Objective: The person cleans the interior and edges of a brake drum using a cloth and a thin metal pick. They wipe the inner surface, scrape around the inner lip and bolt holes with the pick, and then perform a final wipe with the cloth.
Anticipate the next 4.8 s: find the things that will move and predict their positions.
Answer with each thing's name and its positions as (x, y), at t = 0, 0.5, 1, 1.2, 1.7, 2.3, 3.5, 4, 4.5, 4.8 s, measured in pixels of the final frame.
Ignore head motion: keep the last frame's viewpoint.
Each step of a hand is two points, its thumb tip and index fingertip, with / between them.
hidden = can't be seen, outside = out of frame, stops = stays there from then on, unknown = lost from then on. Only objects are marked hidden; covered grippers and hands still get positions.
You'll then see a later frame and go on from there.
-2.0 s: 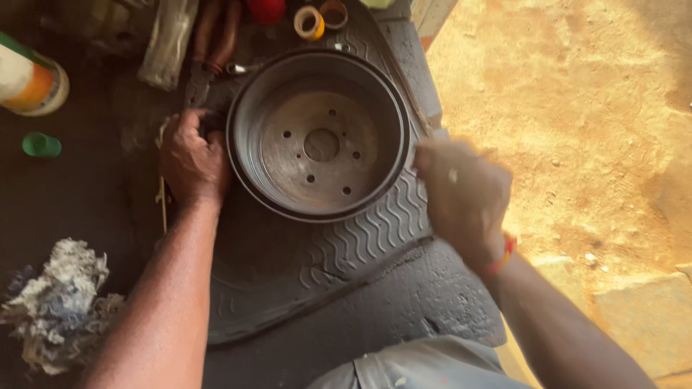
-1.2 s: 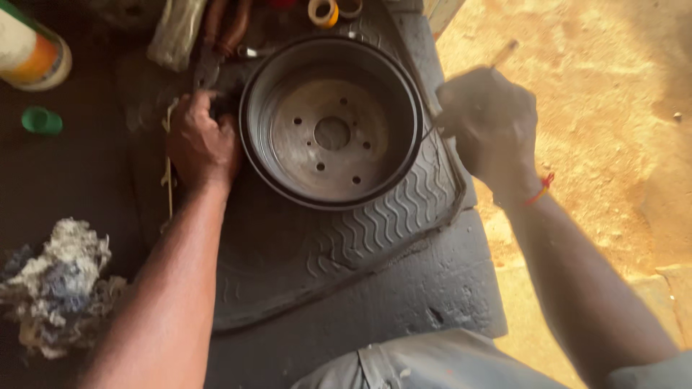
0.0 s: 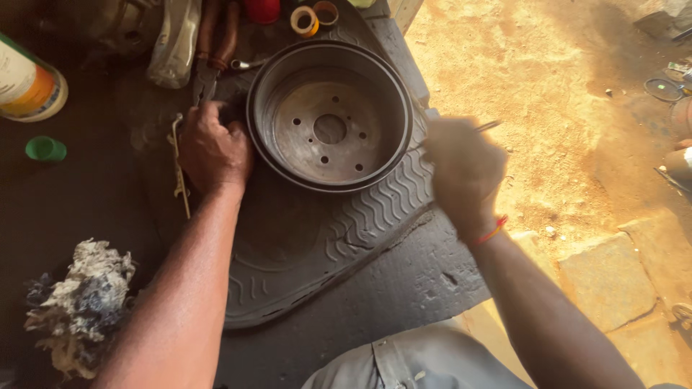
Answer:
thin metal pick: (454, 136) (428, 163) (439, 131) (405, 144) (385, 163) (345, 177) hidden hidden hidden hidden
left hand: (230, 125)/(219, 109) (232, 123)/(221, 107) (234, 125)/(220, 107) (233, 124)/(220, 106) (236, 125)/(226, 108) (237, 126)/(225, 108) (244, 128)/(231, 112) (242, 128)/(229, 111) (239, 126)/(232, 116) (240, 129)/(228, 113)
right hand: (433, 137)/(424, 135) (407, 155)/(400, 149) (408, 144)/(407, 142) (386, 146)/(383, 148) (363, 167)/(358, 161) (310, 174)/(305, 166) (255, 178)/(251, 160) (245, 168)/(231, 136) (232, 128)/(242, 119) (246, 189)/(239, 155)

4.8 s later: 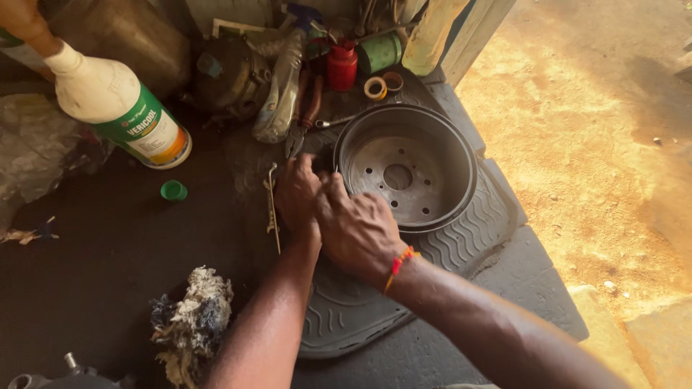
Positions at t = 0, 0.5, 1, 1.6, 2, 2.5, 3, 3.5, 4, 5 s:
metal brake drum: (404, 168) (404, 168) (404, 168) (404, 168) (404, 168) (404, 168) (404, 168) (408, 162) (396, 169) (390, 172)
thin metal pick: hidden (423, 240) (409, 232) (448, 240) (452, 230) (434, 233) (535, 200) (518, 217) (516, 220) (537, 206)
dark cloth: (322, 163) (324, 163) (327, 159) (323, 163) (320, 166) (316, 168) (326, 161) (342, 158) stops
left hand: (321, 172)/(311, 159) (322, 172)/(314, 156) (320, 172)/(312, 157) (320, 172)/(311, 158) (316, 173)/(305, 157) (308, 175)/(299, 160) (314, 169)/(308, 156) (379, 184)/(328, 179) (347, 185)/(331, 150) (337, 187)/(308, 168)
right hand: (334, 219)/(330, 191) (437, 276)/(419, 260) (413, 263)/(404, 252) (463, 270)/(450, 263) (463, 249)/(447, 238) (453, 256)/(441, 248) (555, 205)/(530, 208) (523, 215)/(503, 216) (518, 219)/(498, 217) (541, 203)/(518, 204)

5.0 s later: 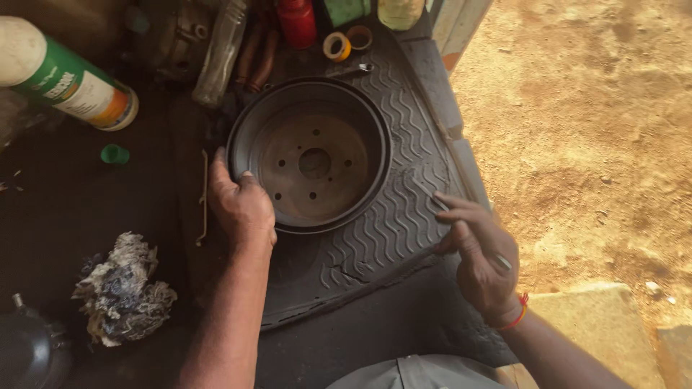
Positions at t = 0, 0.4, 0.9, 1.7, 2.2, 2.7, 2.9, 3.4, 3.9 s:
thin metal pick: (456, 218) (433, 176) (433, 175) (418, 112) (411, 146) (393, 134) (389, 138) (375, 152) (365, 159)
left hand: (246, 169)/(219, 145) (257, 126)/(253, 94) (259, 116)/(259, 89) (257, 116)/(254, 90) (256, 116)/(252, 91) (255, 117)/(249, 94) stops
right hand: (457, 217)/(438, 213) (443, 169)/(417, 173) (432, 161)/(414, 177) (395, 105)/(396, 117) (388, 154)/(388, 147) (367, 149)/(369, 146) (362, 153)/(365, 149) (355, 158)/(355, 154) (343, 165)/(344, 159)

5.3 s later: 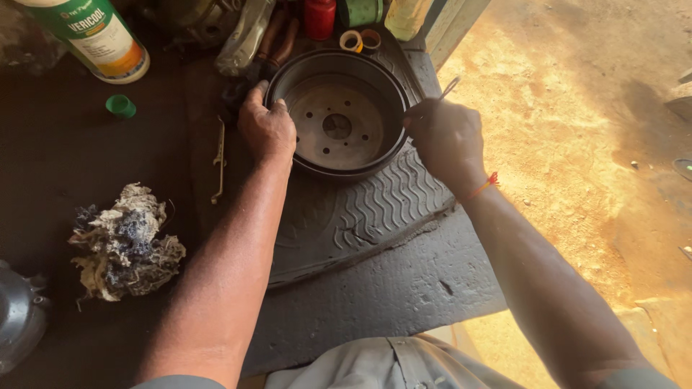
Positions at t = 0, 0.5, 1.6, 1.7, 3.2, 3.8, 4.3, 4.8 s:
metal brake drum: (337, 115) (339, 113) (340, 109) (339, 114) (344, 110) (345, 111) (347, 111) (351, 123)
thin metal pick: (432, 105) (409, 129) (436, 123) (438, 125) (423, 155) (413, 157) (414, 180) (433, 232)
left hand: (281, 101)/(265, 84) (279, 97)/(265, 78) (285, 87)/(272, 72) (287, 78)/(279, 59) (288, 95)/(273, 78) (288, 97)/(274, 81) (292, 94)/(276, 76) (254, 197)/(245, 179)
right hand: (403, 124)/(404, 124) (392, 131)/(391, 132) (405, 143)/(404, 143) (405, 141)/(402, 140) (400, 151)/(393, 151) (382, 155)/(380, 155) (404, 168)/(399, 165) (415, 223)/(406, 223)

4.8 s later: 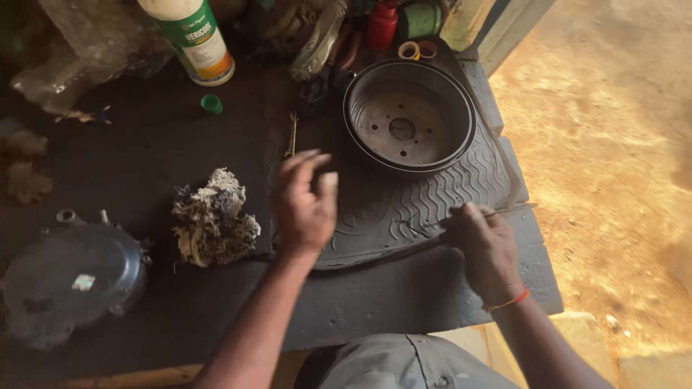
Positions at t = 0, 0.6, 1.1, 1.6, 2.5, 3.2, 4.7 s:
thin metal pick: (484, 214) (468, 234) (460, 215) (476, 202) (501, 205) (467, 216) (544, 87)
dark cloth: (319, 93) (319, 93) (311, 86) (324, 172) (417, 216) (430, 221) (461, 127)
left hand: (330, 173)/(324, 157) (300, 193)/(294, 176) (309, 100)/(311, 84) (335, 171)/(322, 168) (410, 211)/(419, 203) (459, 225)/(452, 202) (473, 111)/(472, 101)
right hand: (467, 204)/(458, 207) (464, 233)/(444, 229) (465, 212)/(446, 210) (468, 199)/(453, 196) (500, 195)/(487, 190) (449, 226)/(442, 220) (529, 85)/(537, 82)

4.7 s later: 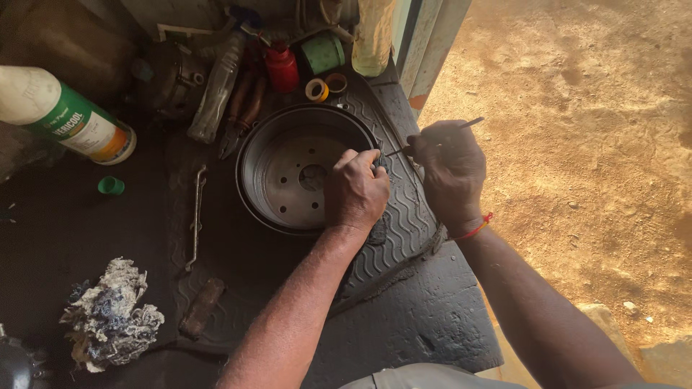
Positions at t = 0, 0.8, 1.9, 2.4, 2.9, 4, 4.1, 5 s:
thin metal pick: (432, 138) (407, 130) (403, 133) (396, 135) (387, 166) (340, 214) (329, 221) (376, 240)
dark cloth: (379, 173) (379, 178) (373, 171) (376, 177) (351, 233) (271, 271) (258, 272) (117, 258)
left hand: (375, 165)/(376, 151) (384, 181)/(378, 165) (379, 204)/(372, 178) (376, 202)/(374, 185) (348, 226)/(350, 214) (254, 239)/(260, 232) (239, 232)/(244, 224) (90, 228)/(98, 222)
right hand: (415, 138)/(423, 134) (395, 135)/(398, 134) (395, 139)/(395, 137) (384, 140)/(390, 136) (374, 170)/(378, 168) (324, 215)/(325, 217) (309, 221)/(312, 219) (362, 240)/(367, 239)

